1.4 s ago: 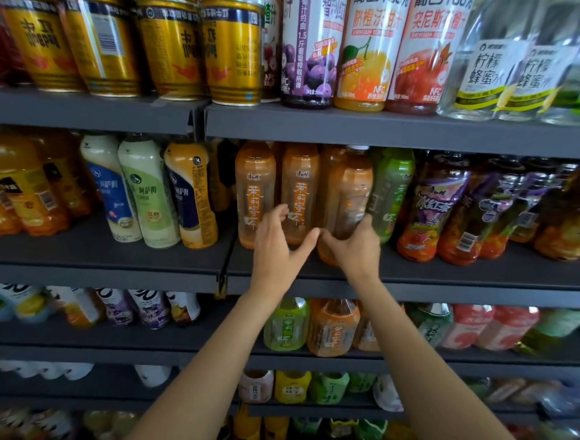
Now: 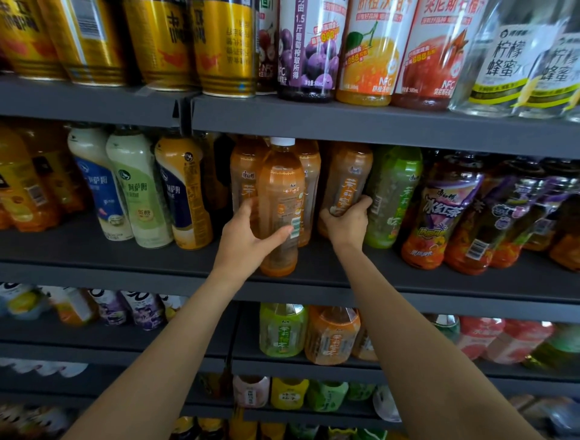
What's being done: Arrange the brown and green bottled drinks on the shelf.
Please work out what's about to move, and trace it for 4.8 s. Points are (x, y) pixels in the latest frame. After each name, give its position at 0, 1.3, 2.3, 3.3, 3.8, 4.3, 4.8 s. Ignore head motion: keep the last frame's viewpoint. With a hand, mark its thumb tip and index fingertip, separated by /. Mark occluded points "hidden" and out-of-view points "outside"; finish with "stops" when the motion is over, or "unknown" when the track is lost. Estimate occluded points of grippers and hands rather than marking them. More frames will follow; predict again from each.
brown honey tea bottle: (281, 209) (277, 210) (242, 211) stops
brown honey tea bottle: (309, 186) (309, 186) (295, 200) (356, 203) (354, 198) (352, 202) (349, 202)
brown honey tea bottle: (346, 186) (341, 188) (330, 184) stops
left hand: (291, 225)/(267, 192) (287, 224)/(260, 193) (254, 227)/(231, 199) stops
right hand: (322, 209)/(352, 201) (334, 206)/(363, 193) (277, 232)/(306, 216) (337, 232)/(370, 216) (333, 217)/(371, 207) (330, 222)/(364, 209) (328, 225)/(360, 211)

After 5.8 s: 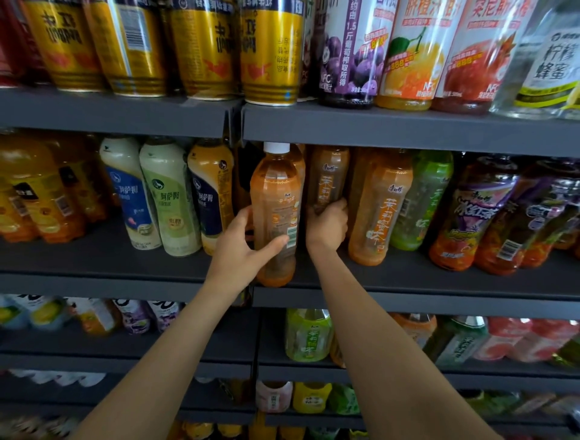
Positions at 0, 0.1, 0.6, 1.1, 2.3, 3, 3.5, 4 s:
brown honey tea bottle: (275, 216) (276, 216) (328, 213) (334, 201) stops
brown honey tea bottle: (298, 165) (298, 165) (298, 165) (298, 165) (298, 165) (292, 196) (255, 207) (252, 208)
left hand: (287, 234)/(267, 203) (287, 234)/(266, 203) (339, 227)/(315, 204) (337, 243)/(317, 218) (347, 229)/(311, 212) (303, 219)/(270, 201) (274, 235)/(243, 216) (268, 239)/(240, 214)
right hand: (312, 207)/(337, 202) (312, 206)/(337, 201) (372, 215)/(418, 196) (362, 241)/(383, 227) (356, 237)/(388, 224) (304, 243)/(312, 216) (285, 196)/(296, 187) (284, 202)/(298, 195)

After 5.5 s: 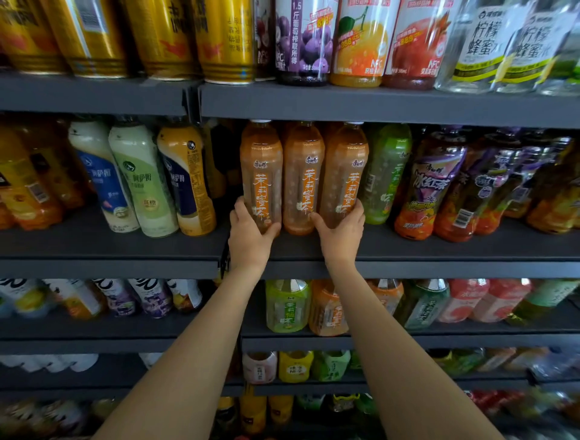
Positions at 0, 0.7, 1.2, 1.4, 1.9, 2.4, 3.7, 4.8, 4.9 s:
brown honey tea bottle: (344, 178) (344, 178) (337, 177) (335, 178) (336, 181) (345, 180) (352, 164) stops
green tea bottle: (385, 174) (385, 174) (385, 174) (385, 174) (385, 174) (386, 172) (347, 197) (377, 193) (380, 191)
green tea bottle: hidden hidden hidden hidden hidden hidden (388, 159) (407, 141) (407, 141)
left hand: (278, 221)/(243, 194) (312, 216)/(291, 196) (316, 210)/(280, 200) (314, 210)/(279, 202) (311, 217)/(280, 205) (352, 215)/(327, 195) (367, 209)/(329, 189) (400, 201)/(357, 189) (393, 212)/(353, 199)
right hand: (313, 211)/(357, 197) (324, 219)/(354, 204) (324, 217)/(345, 200) (327, 221)/(344, 205) (322, 224)/(345, 207) (360, 198)/(399, 183) (358, 187)/(383, 180) (389, 238)/(385, 210) (377, 246)/(377, 214)

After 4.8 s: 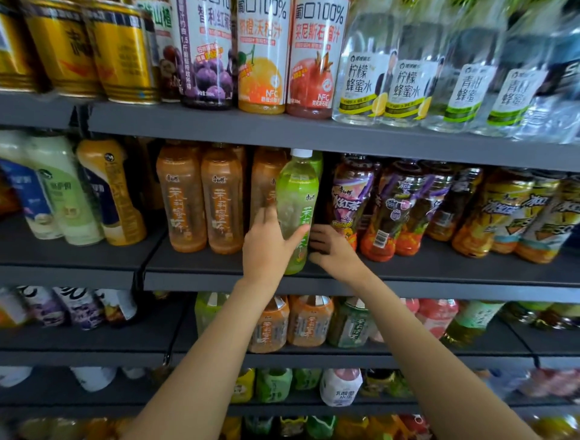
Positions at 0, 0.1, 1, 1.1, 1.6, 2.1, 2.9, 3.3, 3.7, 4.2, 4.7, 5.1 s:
brown honey tea bottle: (266, 181) (266, 181) (268, 195) (268, 195) (268, 202) stops
green tea bottle: (295, 211) (297, 209) (306, 200) stops
purple-label iced tea bottle: (393, 210) (393, 210) (393, 210) (393, 210) (393, 210) (393, 211) (397, 209) (391, 210) (390, 210) (413, 213) (439, 215) (439, 213)
purple-label iced tea bottle: (425, 209) (425, 209) (425, 209) (425, 209) (425, 209) (425, 209) (441, 210) (443, 206) (455, 209) (476, 206) stops
left hand: (308, 220)/(274, 207) (303, 230)/(272, 216) (278, 230)/(246, 213) (279, 229)/(245, 212) (323, 232)/(313, 207) (352, 235)/(330, 219) (398, 235)/(370, 213) (392, 235)/(371, 219) (391, 234)/(369, 218) (412, 241)/(394, 226) (383, 234)/(371, 214) (360, 225)/(334, 213)
right hand: (308, 255)/(310, 228) (294, 263)/(300, 232) (288, 242)/(311, 222) (288, 239)/(313, 221) (367, 222)/(378, 212) (375, 230)/(400, 223) (421, 227)/(438, 221) (417, 219)/(445, 212) (424, 223)/(456, 220) (403, 224)/(424, 207) (441, 217)/(467, 202) (361, 215)/(373, 200)

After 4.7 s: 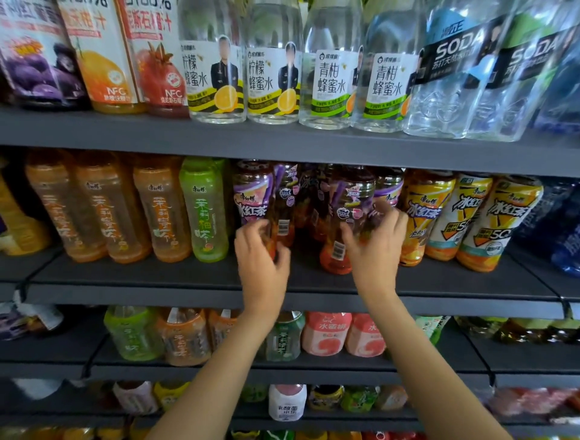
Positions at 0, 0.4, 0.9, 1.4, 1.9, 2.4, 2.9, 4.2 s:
purple-label iced tea bottle: (255, 209) (253, 213) (225, 220) (225, 219) (240, 217) (264, 205) (265, 203) (256, 208)
purple-label iced tea bottle: (285, 201) (286, 199) (278, 207) (262, 204) (265, 190) hidden hidden hidden
purple-label iced tea bottle: (321, 201) (321, 201) (321, 201) (321, 201) (307, 203) (305, 205) (305, 203) (301, 207)
left hand: (280, 242)/(266, 220) (265, 232)/(240, 219) (238, 242)/(209, 226) (238, 244)/(208, 228) (251, 235)/(222, 229) (273, 219)/(245, 205) (274, 228)/(244, 206) (313, 229)/(281, 208)
right hand: (344, 223)/(374, 205) (274, 220)/(293, 203) (271, 229)/(285, 208) (252, 228)/(279, 208) (291, 225)/(313, 212) (292, 224)/(314, 210) (294, 223)/(317, 207) (330, 241)/(353, 234)

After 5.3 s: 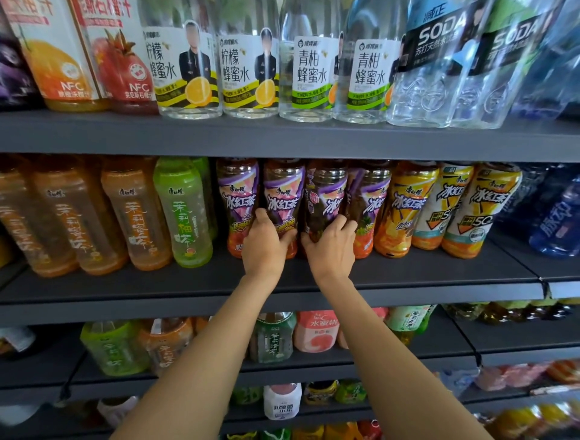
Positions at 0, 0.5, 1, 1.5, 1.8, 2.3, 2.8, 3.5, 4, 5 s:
purple-label iced tea bottle: (324, 209) (325, 207) (324, 206) (324, 205) (319, 204) (311, 204) (313, 205) (313, 206) (316, 204) (320, 208)
purple-label iced tea bottle: (368, 208) (368, 208) (368, 208) (365, 207) (361, 205) stops
left hand: (293, 226)/(264, 210) (292, 225)/(263, 210) (285, 237)/(264, 215) (324, 237)/(305, 212) (337, 224)/(300, 208) (325, 222)/(297, 209) (323, 227)/(296, 204) (246, 234)/(217, 225) (330, 231)/(301, 213) (368, 235)/(351, 216)
right hand: (305, 230)/(333, 222) (304, 229)/(332, 223) (307, 236)/(333, 225) (364, 228)/(380, 216) (350, 228)/(370, 215) (342, 225)/(366, 210) (343, 232)/(360, 217) (342, 231)/(361, 216) (343, 237)/(361, 215) (393, 227)/(418, 215)

